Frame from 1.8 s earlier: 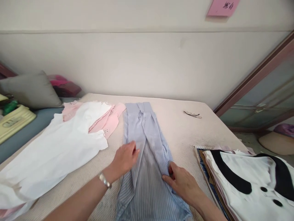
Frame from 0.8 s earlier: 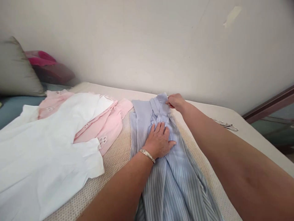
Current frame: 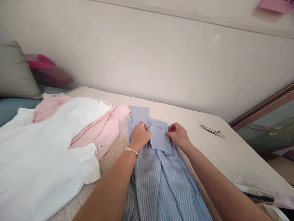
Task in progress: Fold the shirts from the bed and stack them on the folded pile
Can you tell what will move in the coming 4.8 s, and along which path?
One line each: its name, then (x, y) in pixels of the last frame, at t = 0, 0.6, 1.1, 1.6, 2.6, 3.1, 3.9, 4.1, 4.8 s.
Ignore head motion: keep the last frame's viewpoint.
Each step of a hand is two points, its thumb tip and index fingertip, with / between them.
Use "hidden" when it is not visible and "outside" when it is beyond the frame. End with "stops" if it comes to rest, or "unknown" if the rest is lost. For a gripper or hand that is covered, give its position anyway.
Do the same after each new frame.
light blue striped shirt: (161, 167) (148, 161) (155, 168) (156, 171) (153, 173) (152, 174) (154, 172) (154, 172) (157, 173)
left hand: (148, 131)/(146, 129) (139, 125)/(141, 123) (131, 116)/(140, 122) (136, 121)/(139, 122) (136, 122)/(137, 121) (140, 131)/(137, 128) (131, 122)/(126, 120) (130, 124)/(128, 124) (157, 134)/(157, 135)
right hand: (168, 131)/(170, 129) (141, 110)/(145, 109) (164, 146)/(156, 143) (158, 141)/(153, 138) (149, 139)/(152, 136) (145, 149)/(145, 146) (153, 135)/(151, 128) (152, 142)/(154, 130) (177, 127)/(175, 129)

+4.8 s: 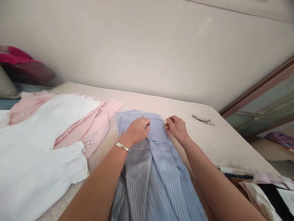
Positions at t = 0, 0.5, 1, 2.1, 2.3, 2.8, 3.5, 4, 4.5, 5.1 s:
light blue striped shirt: (149, 165) (152, 163) (151, 161) (147, 160) (149, 161) (148, 162) (149, 184) outside outside outside
left hand: (148, 127)/(148, 128) (149, 121)/(148, 126) (144, 126)/(144, 121) (113, 115)/(114, 114) (121, 118)/(120, 117) (132, 118)/(132, 117) (134, 128)/(135, 123) outside outside outside
right hand: (168, 119)/(166, 121) (157, 122)/(156, 121) (165, 122)/(161, 120) (159, 119)/(163, 112) (159, 118)/(161, 111) (146, 126)/(149, 117) outside/(233, 215) outside outside outside

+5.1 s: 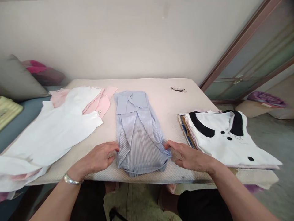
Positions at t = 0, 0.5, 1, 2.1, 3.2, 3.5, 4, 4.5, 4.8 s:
left hand: (114, 154)/(120, 152) (115, 168)/(126, 161) (117, 162)/(123, 161) (120, 159)/(127, 158) (119, 114)/(116, 119) (118, 115)/(116, 117) (124, 106)/(123, 107) (126, 106)/(125, 104) (131, 115)/(128, 108)
right hand: (180, 160)/(166, 150) (172, 160)/(161, 154) (169, 152)/(168, 146) (167, 154)/(162, 155) (148, 110)/(151, 113) (151, 112)/(153, 111) (147, 106)/(148, 106) (148, 104)/(151, 103) (138, 116)/(144, 108)

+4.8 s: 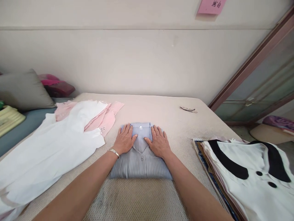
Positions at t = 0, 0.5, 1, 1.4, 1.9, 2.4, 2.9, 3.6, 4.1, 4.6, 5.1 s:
light blue striped shirt: (142, 153) (142, 153) (141, 154) (142, 152) (142, 158) (144, 167) (144, 166) (143, 167) stops
left hand: (136, 136)/(133, 128) (137, 163)/(133, 146) (115, 175)/(117, 166) (118, 172)/(127, 173) (114, 178)/(121, 180) (112, 158)/(111, 159) (120, 154)/(115, 157) (120, 150)/(117, 153) (123, 147)/(123, 143) (120, 148)/(117, 150) (121, 152)/(119, 155)
right hand: (145, 139)/(151, 128) (149, 161)/(154, 144) (152, 179)/(154, 157) (154, 176)/(152, 165) (160, 181)/(158, 180) (172, 158)/(173, 159) (166, 146)/(168, 150) (163, 148)/(164, 155) (163, 147)/(164, 155) (164, 146)/(164, 155) (162, 149)/(163, 153)

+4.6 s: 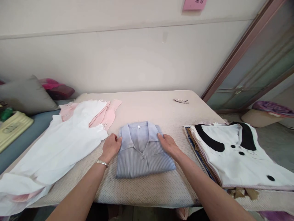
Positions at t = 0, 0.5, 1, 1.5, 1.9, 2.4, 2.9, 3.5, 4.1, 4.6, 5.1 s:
light blue striped shirt: (142, 150) (141, 151) (140, 152) (190, 155) (255, 155) (243, 149) (252, 153) (250, 156) (255, 156) stops
left hand: (121, 138)/(119, 140) (123, 141)/(121, 144) (131, 142)/(128, 142) (173, 137)/(164, 136) (230, 140)/(220, 138) (213, 136)/(207, 139) (217, 134)/(202, 130) (228, 139)/(216, 127) (239, 144)/(226, 130) (156, 175)/(156, 165) unknown

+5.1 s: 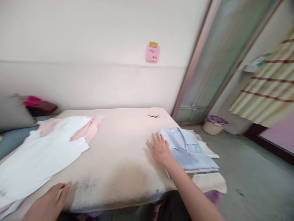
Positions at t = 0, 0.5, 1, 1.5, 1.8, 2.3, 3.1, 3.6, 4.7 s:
white short-sleeved blouse: (44, 153) (44, 153) (40, 153) (45, 150) (58, 152) (76, 152) (95, 143) (102, 151) (97, 148)
right hand: (149, 144)/(153, 136) (125, 165)/(129, 170) (123, 167)/(128, 172) (122, 167)/(127, 172) (120, 168)/(123, 173) (118, 174)/(109, 169) (141, 148)/(145, 154) unknown

